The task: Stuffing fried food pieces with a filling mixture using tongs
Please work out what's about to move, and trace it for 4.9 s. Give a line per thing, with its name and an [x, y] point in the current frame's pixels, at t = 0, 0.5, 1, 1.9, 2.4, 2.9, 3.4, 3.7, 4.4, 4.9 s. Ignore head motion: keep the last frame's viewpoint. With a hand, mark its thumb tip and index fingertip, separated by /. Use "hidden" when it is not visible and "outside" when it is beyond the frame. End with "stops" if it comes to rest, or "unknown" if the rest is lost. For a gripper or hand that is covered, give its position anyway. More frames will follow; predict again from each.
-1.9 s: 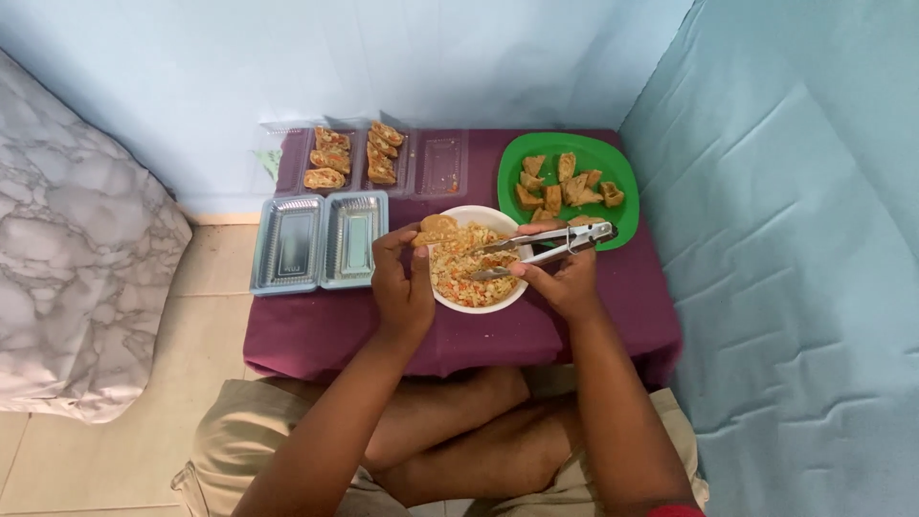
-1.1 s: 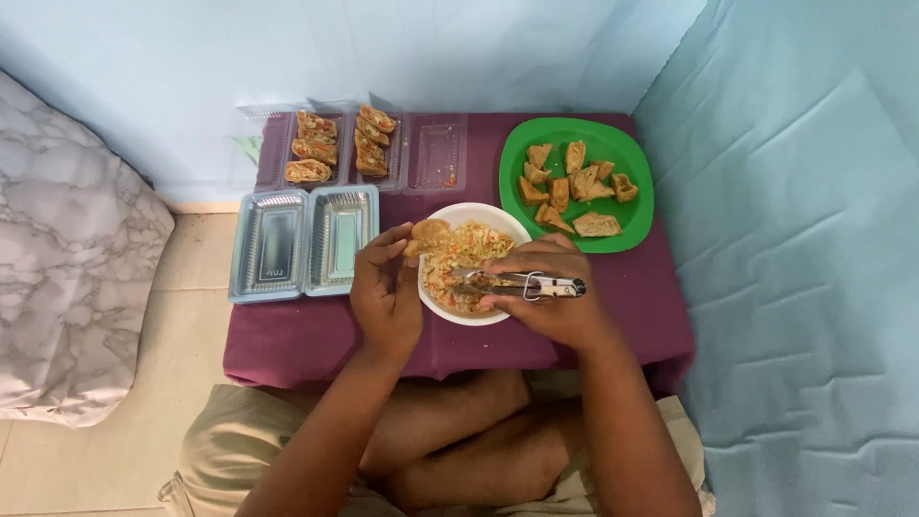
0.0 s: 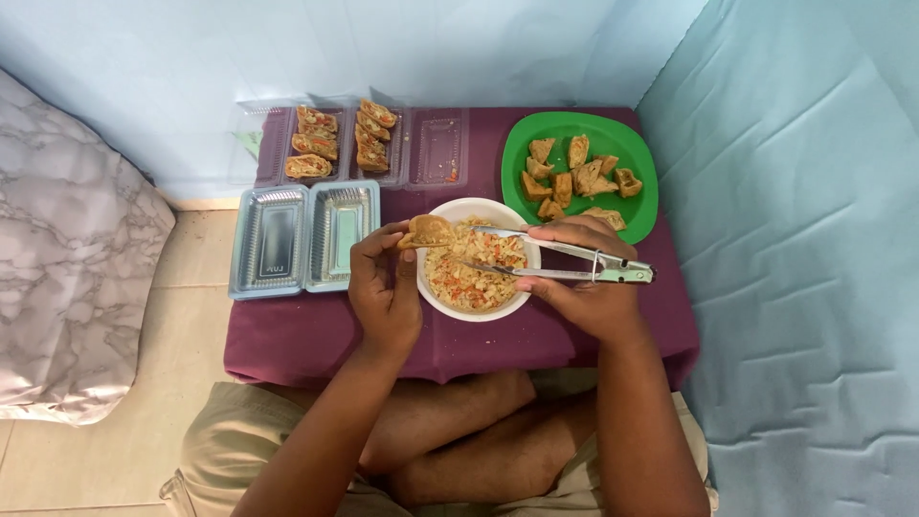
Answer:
metal tongs: [563, 260] [552, 257] [560, 260] [584, 246] [590, 247] [590, 250] [592, 252] [555, 265] [544, 262] [568, 261]
fried tofu pocket: [428, 233] [424, 234] [426, 238] [446, 242] [446, 238] [445, 241] [441, 237] [437, 236] stops
left hand: [408, 250]/[402, 238] [407, 254]/[396, 249] [424, 254]/[397, 234] [443, 257]/[426, 250] [436, 253]/[421, 250] [439, 258]/[421, 254] [434, 253]/[416, 251] [432, 250]/[414, 251] [432, 247]/[413, 248] [427, 248]/[407, 246]
right hand: [509, 282]/[532, 237] [504, 272]/[521, 243] [512, 284]/[529, 242] [547, 256]/[568, 228] [547, 257]/[571, 228] [533, 265]/[561, 229] [540, 267]/[566, 234] [507, 286]/[521, 249] [501, 286]/[514, 247] [521, 269]/[548, 237]

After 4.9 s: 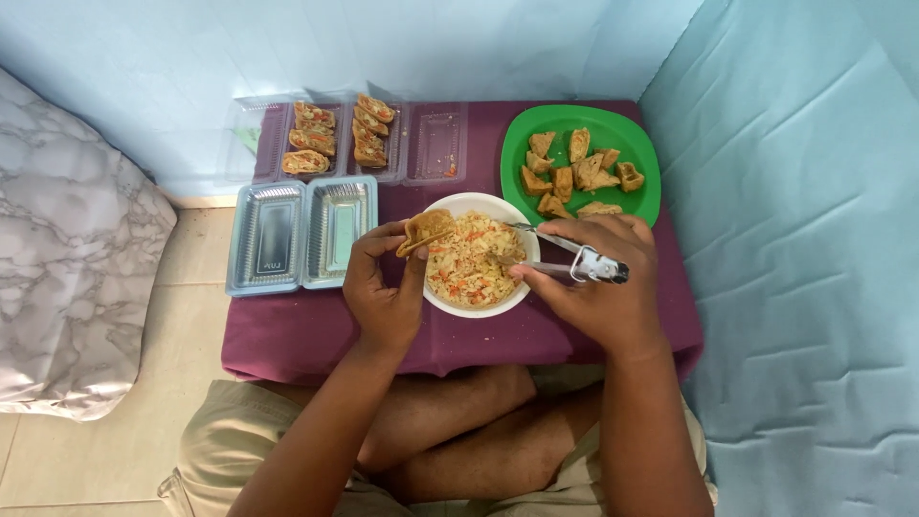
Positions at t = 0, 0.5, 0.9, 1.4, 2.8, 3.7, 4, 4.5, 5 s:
metal tongs: [566, 257] [555, 247] [539, 253] [531, 249] [523, 270] [561, 268] [531, 261] [537, 266] [538, 265]
right hand: [518, 266]/[546, 233] [500, 258]/[522, 229] [488, 268]/[509, 239] [489, 260]/[506, 236] [482, 294]/[492, 261] [509, 293]/[527, 259] [485, 284]/[497, 249] [505, 287]/[504, 253] [508, 283]/[503, 249]

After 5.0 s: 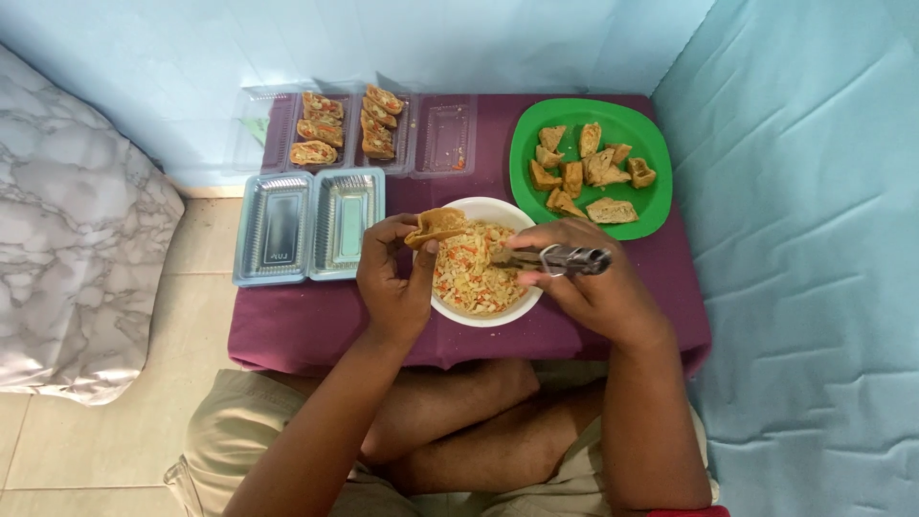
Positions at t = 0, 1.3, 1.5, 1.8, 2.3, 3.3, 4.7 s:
metal tongs: [551, 260] [557, 259] [568, 254] [559, 257] [551, 272] [552, 291] [544, 268]
right hand: [520, 278]/[516, 243] [514, 277]/[521, 249] [525, 277]/[540, 238] [509, 277]/[530, 250] [507, 280]/[525, 263] [512, 303]/[520, 281] [501, 273]/[513, 259]

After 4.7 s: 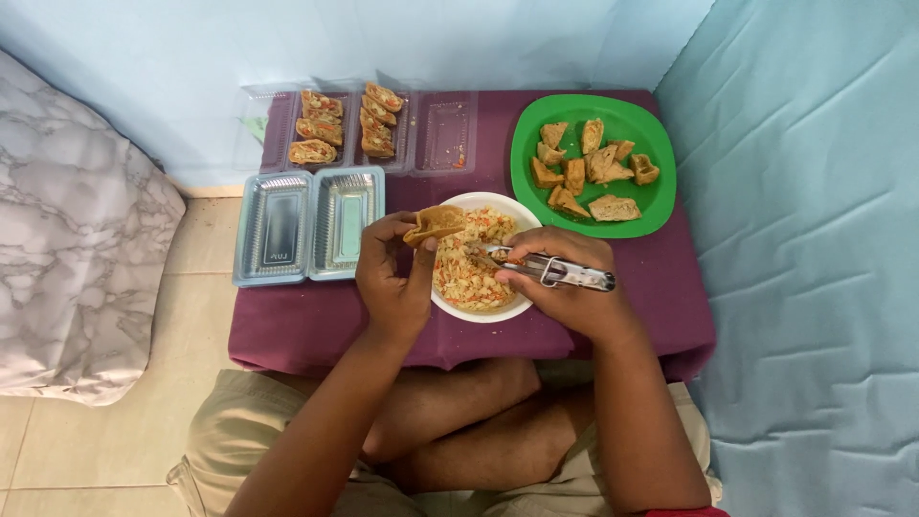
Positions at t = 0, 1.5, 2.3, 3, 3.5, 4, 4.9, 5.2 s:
metal tongs: [546, 267] [626, 258] [599, 266] [559, 279] [569, 271] [581, 270] [521, 278] [582, 268]
right hand: [502, 273]/[515, 258] [568, 260]/[601, 246] [541, 277]/[565, 256] [512, 297]/[525, 271] [523, 279]/[540, 260] [527, 279]/[549, 257] [477, 280]/[489, 266] [529, 276]/[550, 254]

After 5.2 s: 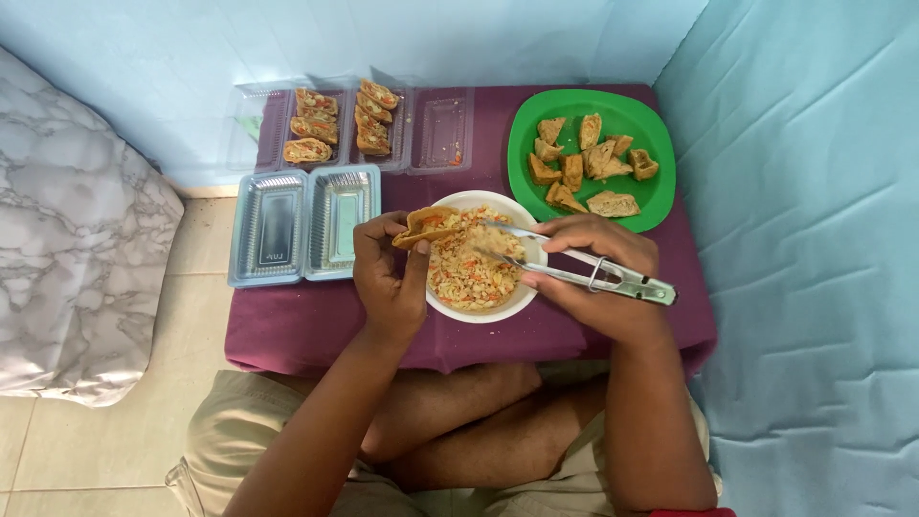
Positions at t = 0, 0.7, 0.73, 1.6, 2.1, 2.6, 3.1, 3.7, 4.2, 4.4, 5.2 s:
metal tongs: [580, 266] [566, 272] [557, 272] [596, 266] [546, 278] [560, 260] [566, 240] [545, 243] stops
fried tofu pocket: [428, 225] [431, 225] [431, 225] [445, 231] [448, 229] [443, 236] [444, 231] [450, 237] [447, 240] stops
left hand: [425, 242]/[406, 236] [424, 241]/[406, 235] [424, 240]/[406, 235] [435, 244]/[418, 240] [436, 242]/[420, 241] [439, 247]/[426, 250] [437, 243]/[420, 241] [440, 247]/[424, 244] [439, 247]/[422, 244] stops
right hand: [526, 274]/[548, 253] [518, 282]/[536, 264] [513, 281]/[531, 265] [535, 267]/[567, 253] [497, 279]/[513, 269] [510, 271]/[541, 252] [527, 236]/[569, 203] [508, 253]/[535, 209] [510, 248]/[534, 213] [513, 246]/[537, 213] [510, 250]/[537, 221]

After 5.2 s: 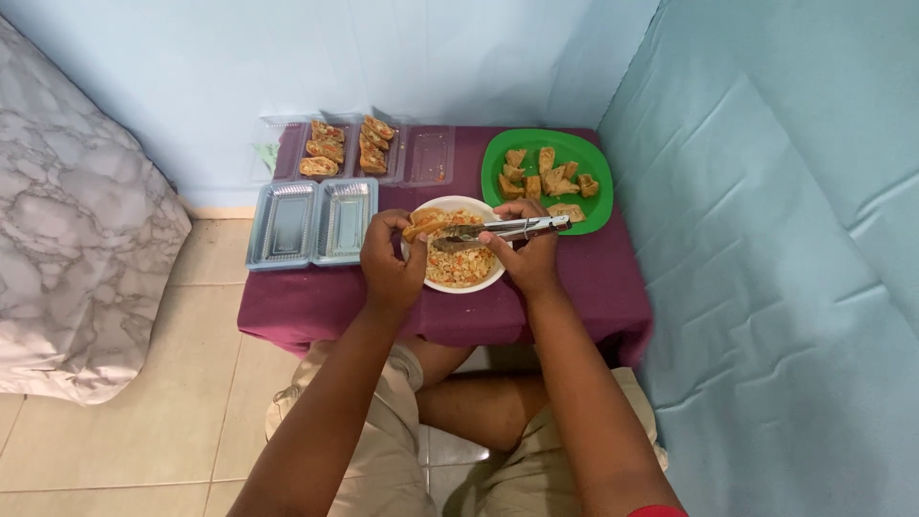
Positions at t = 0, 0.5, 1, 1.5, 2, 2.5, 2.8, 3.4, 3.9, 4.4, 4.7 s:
metal tongs: [501, 231] [503, 233] [503, 230] [488, 203] [476, 189] [481, 179] [478, 191] [497, 185] [484, 199] [488, 196] [510, 185]
fried tofu pocket: [427, 225] [433, 220] [425, 218] [425, 215] [422, 189] [438, 173] [435, 177] [430, 184] stops
left hand: [419, 231]/[407, 229] [426, 229]/[412, 225] [420, 227]/[406, 225] [419, 225]/[406, 223] [410, 200]/[401, 196] [424, 180]/[415, 177] [424, 186]/[416, 179] [417, 193]/[407, 186] stops
right hand: [475, 235]/[496, 216] [477, 243]/[503, 221] [479, 249]/[498, 215] [470, 227]/[472, 197] [448, 215]/[452, 188] [457, 199]/[463, 173] [458, 209]/[462, 179] [468, 212]/[476, 176] [458, 221]/[461, 202] [463, 223]/[466, 198] [486, 209]/[487, 183]

